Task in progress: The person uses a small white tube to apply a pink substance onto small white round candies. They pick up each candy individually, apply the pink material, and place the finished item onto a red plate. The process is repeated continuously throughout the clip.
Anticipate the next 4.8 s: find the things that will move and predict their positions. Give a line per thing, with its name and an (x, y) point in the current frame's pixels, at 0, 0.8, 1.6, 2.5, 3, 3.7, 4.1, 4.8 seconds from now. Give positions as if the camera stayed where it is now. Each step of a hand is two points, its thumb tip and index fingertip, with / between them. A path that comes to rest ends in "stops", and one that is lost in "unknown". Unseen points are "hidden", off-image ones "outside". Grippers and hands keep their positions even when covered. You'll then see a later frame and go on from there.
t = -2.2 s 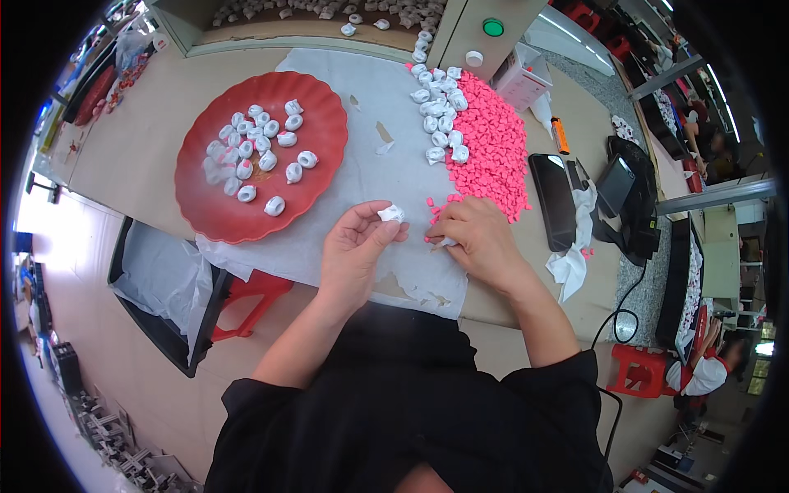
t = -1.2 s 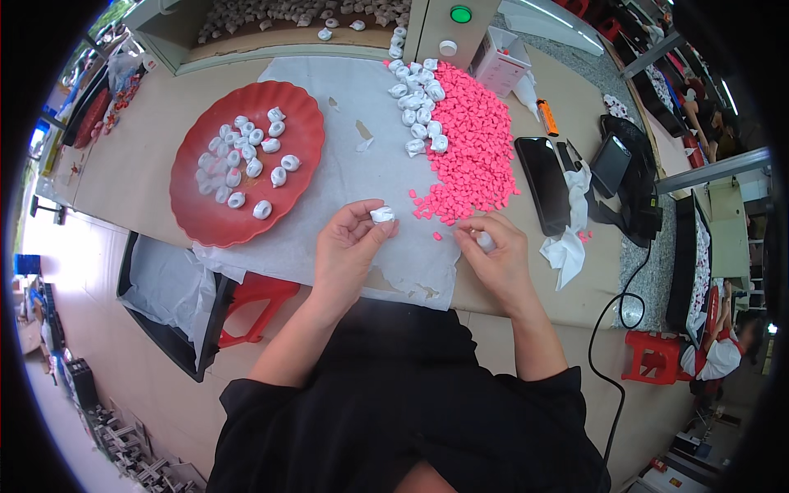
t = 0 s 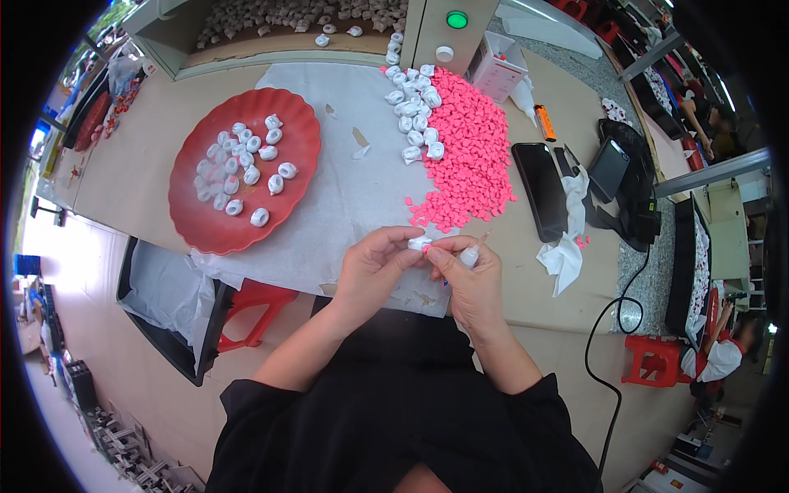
small translucent glue bottle: (469, 256) (461, 254) (455, 267) (464, 253) (453, 269) (446, 272) (446, 272) (460, 264)

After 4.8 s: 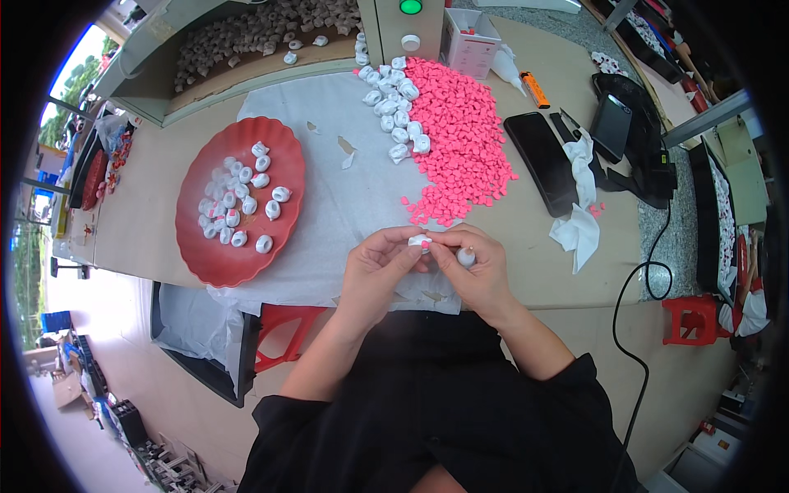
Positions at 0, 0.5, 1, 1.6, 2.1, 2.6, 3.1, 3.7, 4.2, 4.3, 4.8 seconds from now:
small translucent glue bottle: (466, 258) (462, 274) (458, 275) (462, 231) (484, 218) (493, 233) (485, 246) (481, 249) stops
white round candy: (419, 243) (418, 252) (419, 251) (330, 221) (255, 197) stops
white round candy: (398, 153) (398, 153) (398, 153) (398, 153) (389, 179) (412, 232) stops
left hand: (417, 249)/(420, 230) (416, 262)/(420, 237) (417, 257)/(421, 239) (261, 201)/(247, 182) (387, 190)/(388, 161) (419, 243)/(416, 219) stops
right hand: (436, 250)/(433, 236) (435, 264)/(429, 249) (435, 269)/(429, 248) (454, 248)/(457, 220) (486, 223)/(486, 202) (487, 232)/(494, 214) (472, 253)/(488, 232) (468, 256)/(485, 235) stops

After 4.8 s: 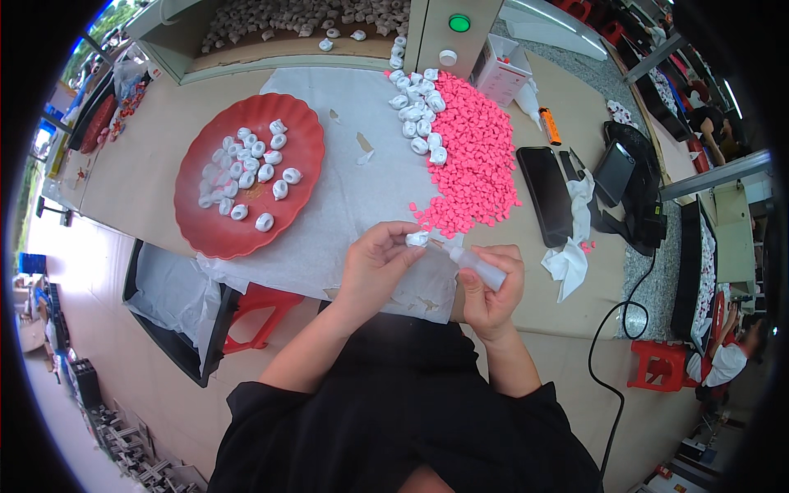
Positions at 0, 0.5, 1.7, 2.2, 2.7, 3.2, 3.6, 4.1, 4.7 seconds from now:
small translucent glue bottle: (478, 266) (479, 265) (484, 265) (479, 263) (522, 243) (514, 235) (491, 238) (480, 247) (505, 254)
right hand: (461, 269)/(483, 253) (462, 267)/(484, 252) (466, 267)/(489, 251) (460, 267)/(483, 251) (518, 244)/(531, 226) (510, 236)/(513, 218) (483, 234)/(486, 227) (474, 245)/(471, 238) (485, 251)/(481, 238)

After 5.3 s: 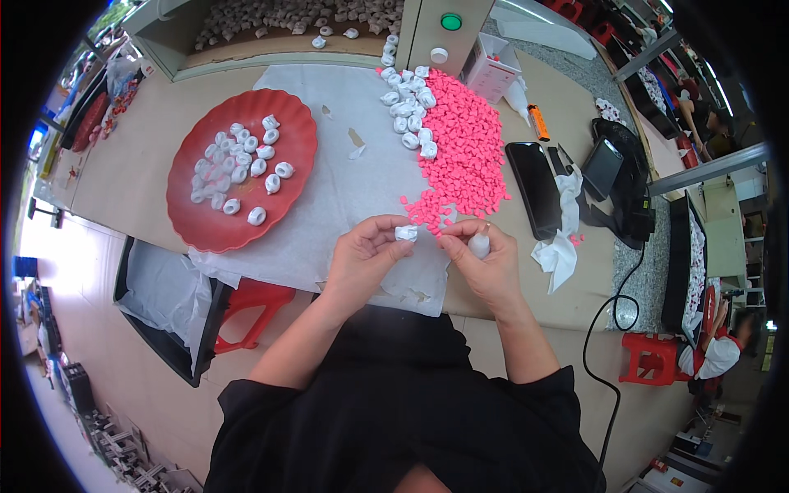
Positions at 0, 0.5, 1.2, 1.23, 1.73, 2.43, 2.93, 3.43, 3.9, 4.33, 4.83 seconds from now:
small translucent glue bottle: (478, 244) (461, 247) (458, 247) (458, 247) (451, 255) (451, 259) (452, 253) (448, 259) (443, 265) (457, 250) (468, 242)
white round candy: (406, 232) (414, 241) (412, 246) (412, 246) (408, 242) (410, 241) (408, 238) (405, 241) (404, 242) (410, 241) (288, 187)
tiny pink piece: (438, 233) (418, 248) (417, 246) (417, 246) (413, 243) (416, 241) (413, 237) (412, 243) (411, 244) (419, 233) (299, 180)
left hand: (409, 243)/(410, 222) (408, 250)/(419, 233) (406, 250)/(416, 233) (406, 249)/(416, 233) (406, 247)/(415, 230) (408, 242)/(415, 229) (405, 239)/(414, 225) (406, 248)/(413, 230) (408, 246)/(414, 229) (402, 234)/(414, 227) (306, 195)/(301, 177)
right hand: (445, 240)/(446, 233) (424, 250)/(429, 239) (423, 249)/(423, 235) (423, 249)/(423, 235) (422, 250)/(421, 239) (423, 252)/(423, 241) (423, 245)/(421, 237) (422, 252)/(423, 243) (419, 257)/(424, 246) (427, 241)/(424, 239) (456, 234)/(453, 220)

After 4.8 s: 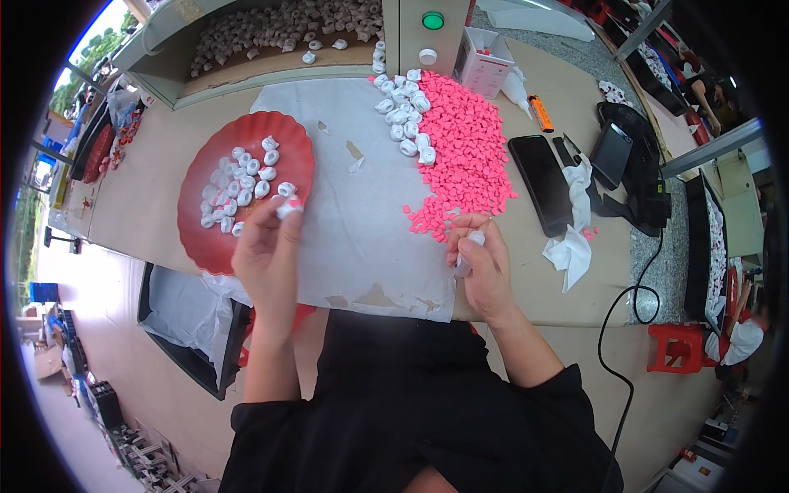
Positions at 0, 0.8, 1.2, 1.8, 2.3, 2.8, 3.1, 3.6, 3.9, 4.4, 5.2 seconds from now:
small translucent glue bottle: (471, 246) (514, 231) (492, 256) (480, 262) (478, 261) (476, 266) (476, 265) (478, 262) (479, 264) (481, 262) (531, 250)
white round candy: (288, 208) (249, 228) stops
white round candy: (427, 155) (411, 212) (413, 242) (414, 243) (416, 244) (416, 244) (415, 243) (414, 243) (414, 244) (413, 243) (429, 256)
left hand: (303, 217)/(297, 200) (415, 219)/(416, 203) (417, 256)/(416, 232) (418, 257)/(414, 234) (418, 257)/(414, 233) (420, 257)/(415, 236) (420, 257)/(414, 235) (417, 257)/(413, 235) (417, 257)/(414, 235) (417, 258)/(413, 235) (434, 266)/(433, 249)
right hand: (458, 240)/(454, 226) (520, 234)/(517, 218) (479, 260)/(494, 243) (462, 270)/(483, 250) (460, 269)/(482, 251) (455, 274)/(478, 255) (454, 273)/(480, 253) (457, 269)/(482, 252) (457, 272)/(481, 253) (463, 269)/(485, 251) (520, 257)/(532, 237)

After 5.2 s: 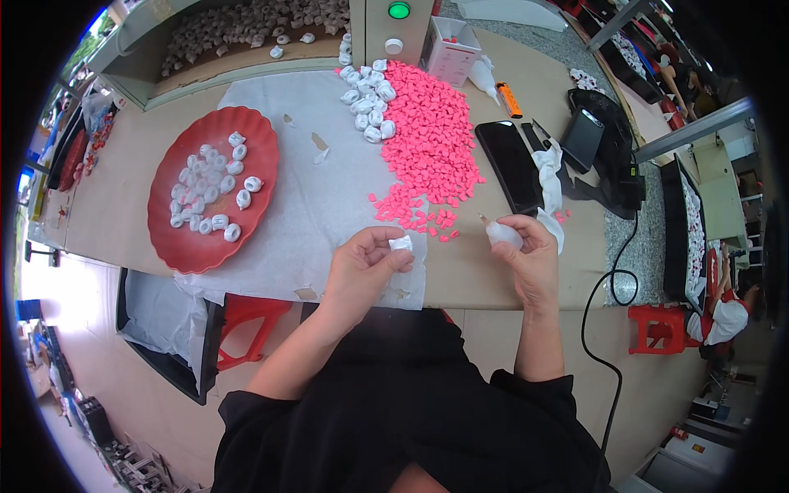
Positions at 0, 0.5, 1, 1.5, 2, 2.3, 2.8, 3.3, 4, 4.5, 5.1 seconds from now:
small translucent glue bottle: (503, 234) (460, 249) (451, 250) (449, 251) (448, 247) (445, 249) (439, 262) (443, 260) (443, 257) (440, 261) (450, 253)
white round candy: (399, 244) (397, 243) (402, 246) (405, 254) (405, 256) (400, 247) (397, 250) (399, 246) (401, 244) (401, 245) (238, 194)
left hand: (405, 254)/(404, 236) (402, 255)/(401, 234) (400, 256)/(406, 233) (398, 264)/(406, 243) (400, 266)/(409, 247) (401, 256)/(408, 237) (397, 255)/(404, 238) (398, 258)/(403, 235) (400, 246)/(408, 233) (398, 245)/(407, 234) (248, 192)/(241, 178)
right hand: (492, 241)/(504, 221) (456, 248)/(451, 236) (416, 257)/(420, 249) (414, 262)/(422, 247) (413, 261)/(419, 248) (412, 252)/(413, 242) (412, 258)/(413, 249) (417, 256)/(412, 242) (416, 252)/(413, 239) (413, 253)/(414, 242) (421, 248)/(420, 233)

